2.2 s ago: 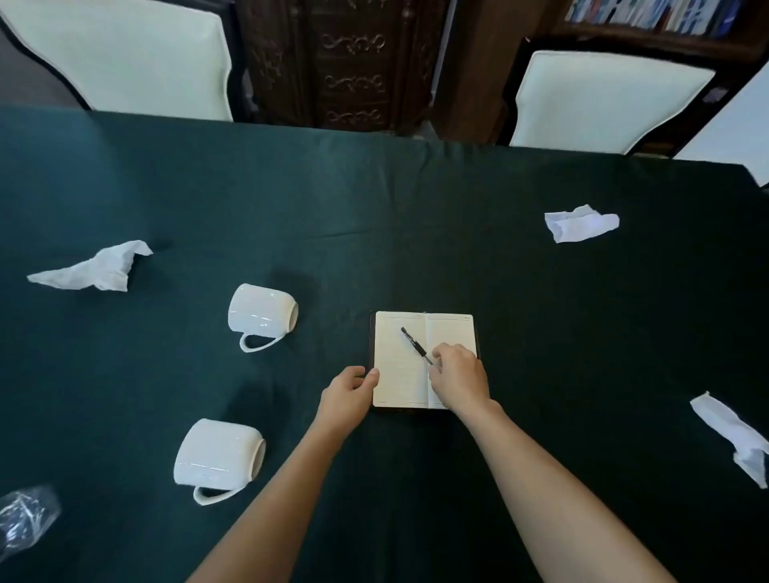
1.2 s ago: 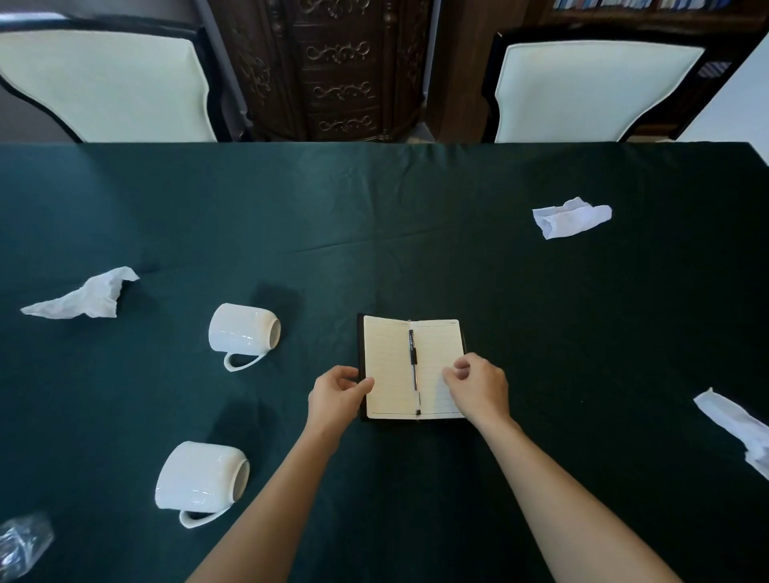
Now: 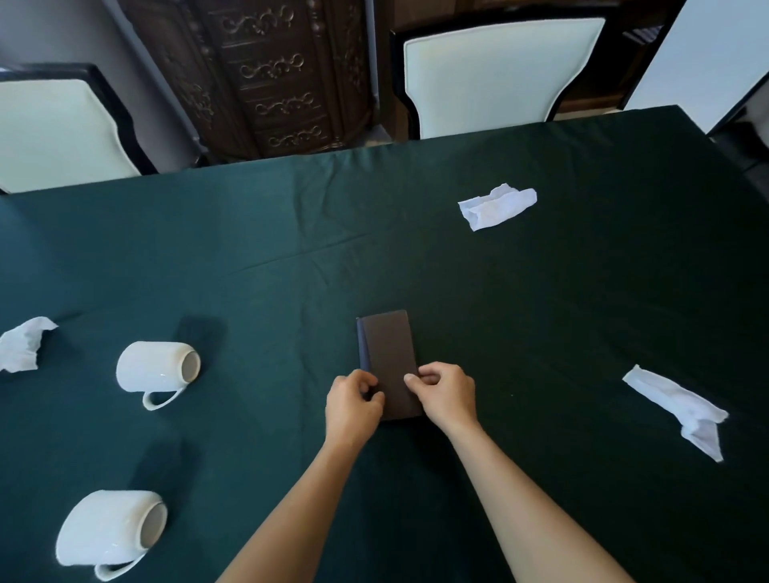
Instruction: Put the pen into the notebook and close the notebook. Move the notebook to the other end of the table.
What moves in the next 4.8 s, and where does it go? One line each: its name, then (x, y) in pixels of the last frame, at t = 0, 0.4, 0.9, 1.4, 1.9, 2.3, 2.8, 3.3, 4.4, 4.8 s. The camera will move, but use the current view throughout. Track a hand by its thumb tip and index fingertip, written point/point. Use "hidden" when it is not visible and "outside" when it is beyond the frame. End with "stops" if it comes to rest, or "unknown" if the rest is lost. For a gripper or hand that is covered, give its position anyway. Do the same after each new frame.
brown leather notebook: (389, 364) (387, 367) (384, 379) outside hidden hidden hidden hidden hidden hidden
left hand: (379, 393)/(374, 382) (390, 379)/(365, 384) (373, 410)/(364, 394) outside unknown
right hand: (408, 376)/(418, 371) (408, 377)/(418, 374) (406, 401)/(402, 396) outside unknown

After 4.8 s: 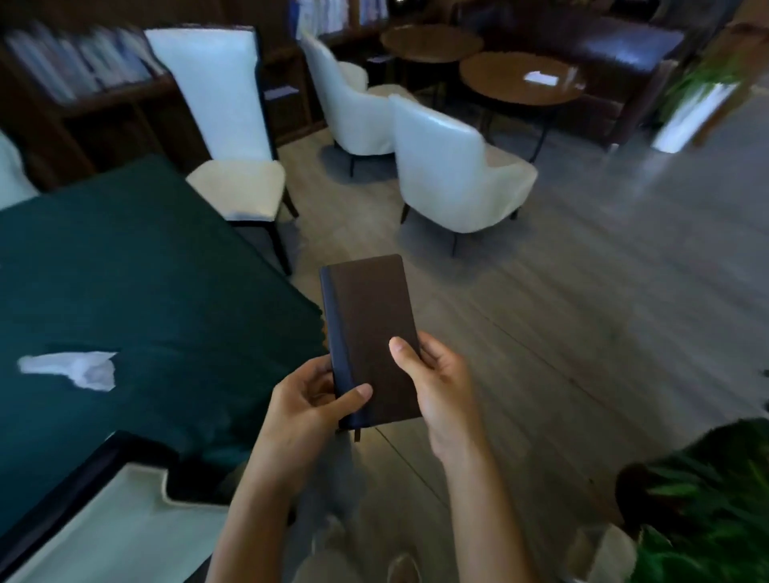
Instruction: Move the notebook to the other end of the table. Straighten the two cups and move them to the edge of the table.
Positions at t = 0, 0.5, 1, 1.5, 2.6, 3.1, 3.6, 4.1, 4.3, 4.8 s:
brown leather notebook: (373, 341) (256, 276) (228, 290) (241, 301) (235, 297) (235, 297) (235, 297) hidden hidden hidden
left hand: (366, 392)/(359, 364) (254, 300)/(241, 289) (224, 298)/(215, 303) (242, 312)/(229, 321) (198, 299)/(185, 309) (96, 302)/(16, 290) outside outside unknown
right hand: (395, 344)/(389, 333) (272, 285)/(279, 277) (244, 292)/(243, 288) (256, 307)/(266, 303) (229, 276)/(244, 250) (167, 260)/(154, 205) outside outside unknown

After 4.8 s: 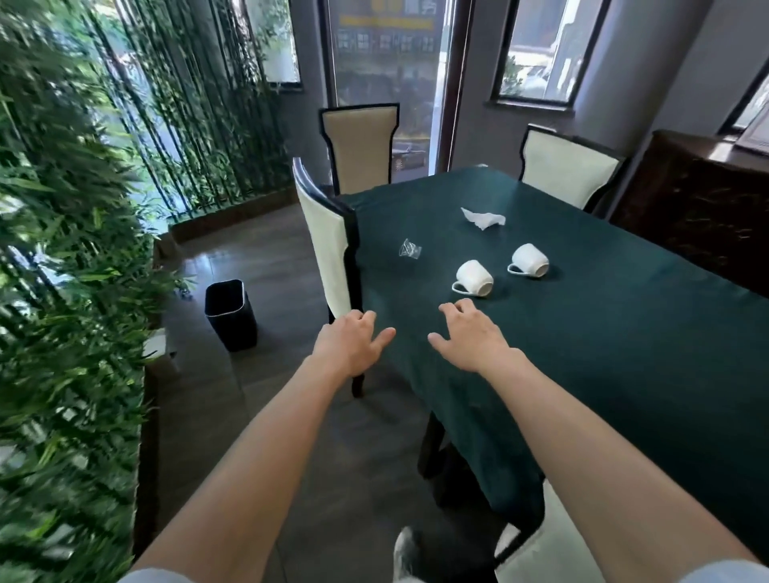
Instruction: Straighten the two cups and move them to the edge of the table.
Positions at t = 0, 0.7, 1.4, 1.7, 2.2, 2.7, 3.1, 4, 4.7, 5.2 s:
white cup: (530, 260) (530, 260) (530, 260) (530, 260) (530, 260) (530, 260) (530, 260) (532, 254) (532, 257) (538, 236)
left hand: (390, 328)/(368, 320) (449, 271)/(431, 273) (455, 257)/(454, 273) (460, 261)/(460, 272) (458, 252)/(467, 264) (464, 247)/(468, 260) (464, 250)/(467, 263) (511, 234)/(510, 246) (525, 238)/(523, 246) (528, 219)/(534, 233)
right hand: (431, 334)/(445, 311) (477, 278)/(487, 272) (471, 273)/(484, 269) (455, 275)/(481, 266) (462, 261)/(488, 258) (468, 268)/(485, 257) (470, 271)/(491, 260) (516, 250)/(537, 242) (518, 252)/(541, 244) (524, 238)/(550, 231)

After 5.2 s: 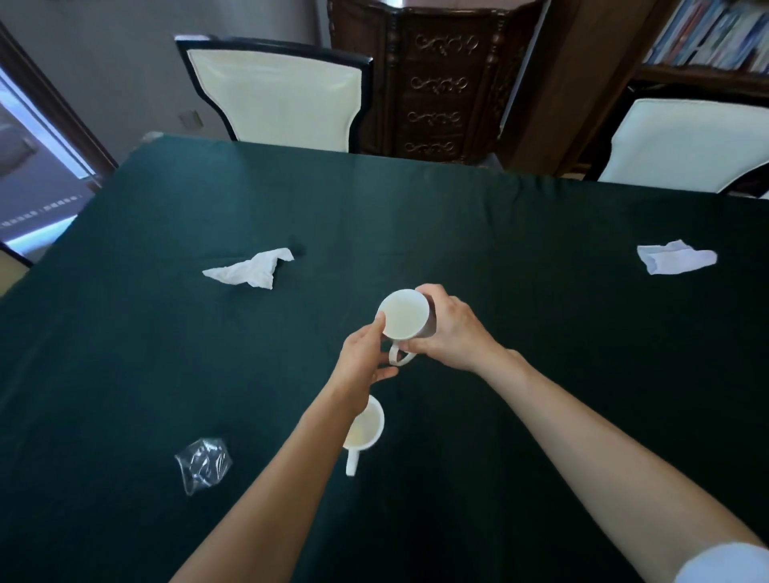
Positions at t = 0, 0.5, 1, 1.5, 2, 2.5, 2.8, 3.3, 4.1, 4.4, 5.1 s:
white cup: (363, 422) (363, 422) (363, 422) (363, 422) (363, 422) (358, 423) (352, 415) (320, 475) outside outside outside
white cup: (406, 316) (437, 408) (422, 435) (424, 435) (423, 435) (422, 432) (418, 430) (408, 499) outside outside outside
left hand: (381, 313)/(401, 321) (425, 424)/(437, 415) (429, 473)/(428, 445) (407, 481)/(413, 467) (341, 464)/(343, 457) (360, 454)/(375, 462) (352, 436)/(364, 466) (315, 490)/(326, 545) outside unknown
right hand: (399, 347)/(416, 297) (426, 444)/(445, 386) (410, 473)/(433, 413) (418, 470)/(454, 409) (412, 478)/(411, 474) (416, 466)/(399, 469) (416, 449)/(398, 470) (414, 511)/(386, 551) outside outside unknown

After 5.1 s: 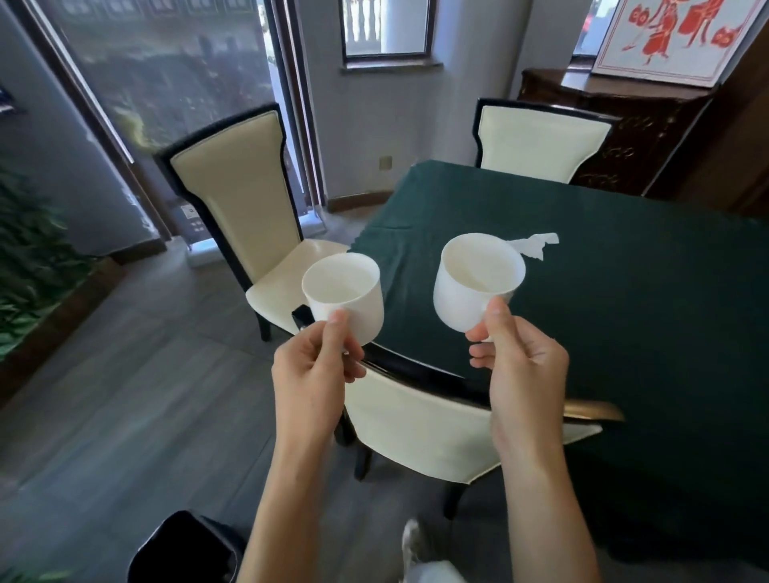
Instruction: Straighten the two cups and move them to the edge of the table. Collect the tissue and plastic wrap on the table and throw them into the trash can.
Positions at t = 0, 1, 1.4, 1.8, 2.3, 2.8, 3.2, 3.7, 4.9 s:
white cup: (344, 297) (341, 202) (350, 208) (358, 236) (360, 255) stops
white cup: (478, 280) (423, 193) (416, 211) (396, 243) (398, 259) stops
clear plastic wrap: (541, 351) (541, 351) (541, 351) (541, 351) (541, 351) (541, 351) (541, 351) (541, 351) (470, 311)
left hand: (337, 311)/(356, 361) (336, 200)/(347, 225) (346, 208)/(352, 223) (355, 238)/(360, 249) (353, 260)/(360, 266) (354, 256)/(352, 274) (350, 252)/(347, 260) (399, 278)/(393, 284) (472, 308)/(479, 290)
right hand: (498, 301)/(472, 341) (429, 202)/(415, 216) (410, 218)/(398, 224) (392, 248)/(382, 252) (387, 267)/(378, 269) (386, 265)/(377, 271) (402, 269)/(404, 273) (487, 295)/(486, 296) (480, 304)/(471, 300)

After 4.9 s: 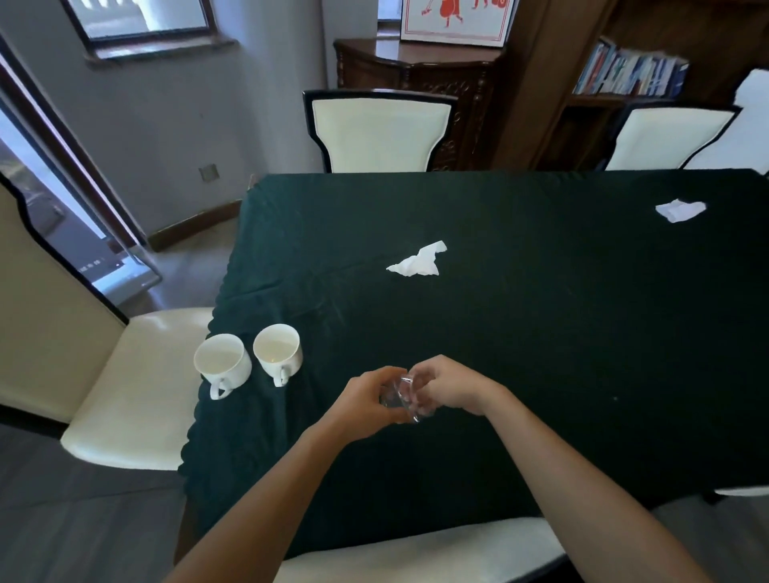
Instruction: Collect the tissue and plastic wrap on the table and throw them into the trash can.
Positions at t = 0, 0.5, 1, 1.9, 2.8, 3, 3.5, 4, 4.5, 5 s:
clear plastic wrap: (401, 394) (384, 361) (372, 323) (356, 299) (470, 369) (507, 385) (677, 429) outside outside outside
crumpled white tissue: (418, 261) (418, 261) (418, 261) (406, 306) (484, 389) (534, 424) (759, 489) outside outside outside
left hand: (415, 419)/(409, 380) (375, 361)/(374, 359) (375, 316)/(376, 316) (361, 294)/(371, 294) (481, 397)/(501, 405) (528, 435)/(539, 430) (723, 493)/(743, 489) outside outside outside
right hand: (418, 400)/(405, 397) (409, 332)/(399, 330) (432, 276)/(425, 272) (415, 311)/(409, 302) (487, 404)/(478, 411) (540, 438)/(530, 401) outside outside outside outside

